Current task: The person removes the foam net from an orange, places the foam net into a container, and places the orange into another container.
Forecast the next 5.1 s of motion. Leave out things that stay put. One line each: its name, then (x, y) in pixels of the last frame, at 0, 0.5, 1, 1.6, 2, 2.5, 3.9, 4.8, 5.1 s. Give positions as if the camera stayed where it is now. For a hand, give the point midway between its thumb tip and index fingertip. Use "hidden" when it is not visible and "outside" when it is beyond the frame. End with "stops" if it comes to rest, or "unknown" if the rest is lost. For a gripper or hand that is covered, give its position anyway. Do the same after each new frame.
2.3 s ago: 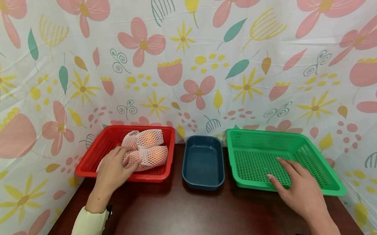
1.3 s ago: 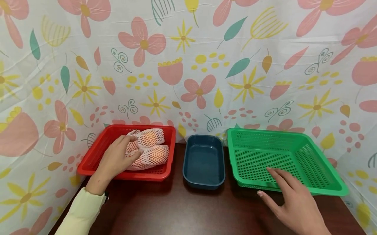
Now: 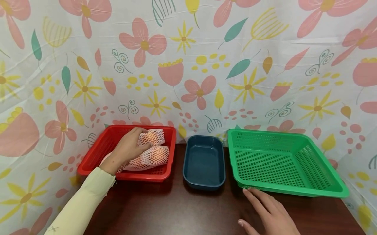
left hand: (156, 138) (156, 135) (155, 133) (158, 129) (159, 130) (158, 135) (157, 133) (159, 132) (161, 132)
right hand: (246, 206) (241, 211) (238, 214) (236, 215) stops

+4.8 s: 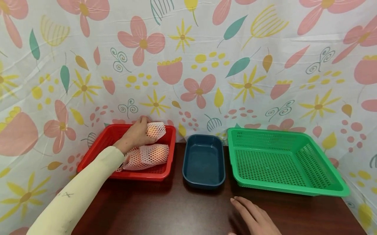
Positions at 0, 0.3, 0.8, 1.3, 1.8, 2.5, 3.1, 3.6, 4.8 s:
orange: (151, 131) (153, 131) (157, 134) (160, 137) (165, 142) (171, 150) (177, 159) (181, 164) (189, 182)
white foam net: (154, 131) (156, 131) (159, 133) (163, 136) (167, 141) (174, 150) (179, 158) (183, 163) (192, 182)
left hand: (159, 131) (160, 131) (164, 134) (168, 137) (173, 141) (180, 150) (186, 158) (190, 164) (198, 181)

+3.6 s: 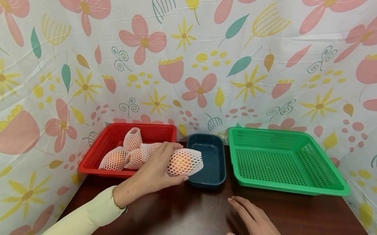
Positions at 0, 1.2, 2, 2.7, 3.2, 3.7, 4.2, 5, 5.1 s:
orange: (182, 163) (191, 181) (196, 194) (201, 197) (202, 198) stops
white foam net: (184, 163) (193, 181) (198, 195) (203, 198) (205, 198) stops
left hand: (191, 164) (199, 180) (205, 192) (209, 195) (209, 194) (209, 195) (210, 197) stops
right hand: (232, 215) (230, 211) (232, 207) (236, 206) (232, 206) (229, 211) (223, 215) (221, 210) (221, 210)

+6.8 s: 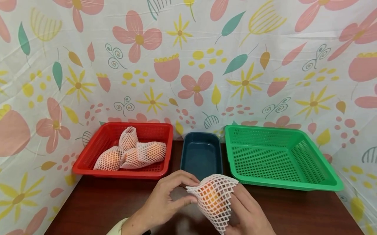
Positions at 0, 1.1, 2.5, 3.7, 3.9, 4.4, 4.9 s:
orange: (214, 197) (216, 198) (222, 199) (236, 186) (238, 184) (245, 176) (252, 168)
white foam net: (214, 198) (213, 197) (208, 192) (199, 172) (200, 169) (204, 159) (204, 163)
left hand: (203, 194) (198, 190) (191, 184) (188, 168) (189, 166) (195, 161) (199, 165)
right hand: (226, 209) (230, 206) (230, 201) (242, 188) (245, 185) (252, 176) (255, 168)

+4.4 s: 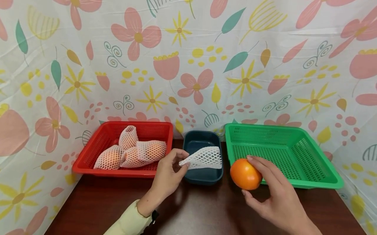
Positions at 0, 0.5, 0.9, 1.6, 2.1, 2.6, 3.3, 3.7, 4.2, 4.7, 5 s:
orange: (246, 174) (252, 166) (255, 159) (251, 157) (246, 158) (244, 161) (243, 163) stops
white foam net: (204, 158) (204, 162) (205, 166) (206, 171) (206, 173) (205, 174) (204, 173) (204, 172) stops
left hand: (195, 160) (200, 164) (201, 167) (202, 170) (202, 172) (207, 174) (207, 174) (207, 172) (206, 171) stops
right hand: (252, 174) (255, 167) (260, 159) (253, 156) (249, 158) (247, 161) stops

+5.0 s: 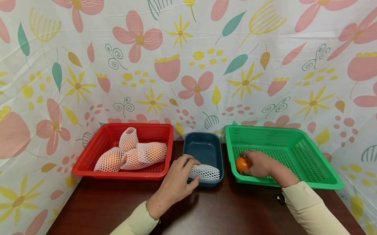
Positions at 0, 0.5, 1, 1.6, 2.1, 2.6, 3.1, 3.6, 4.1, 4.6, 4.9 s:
left hand: (205, 170) (203, 168) (202, 167) (198, 165) (194, 164) (189, 164) (186, 163) (181, 163) (176, 161) (171, 158) (168, 156)
right hand: (246, 164) (249, 161) (252, 156) (251, 155) (249, 159) (246, 164) (240, 172) (237, 179) (231, 187) (228, 192) (227, 195)

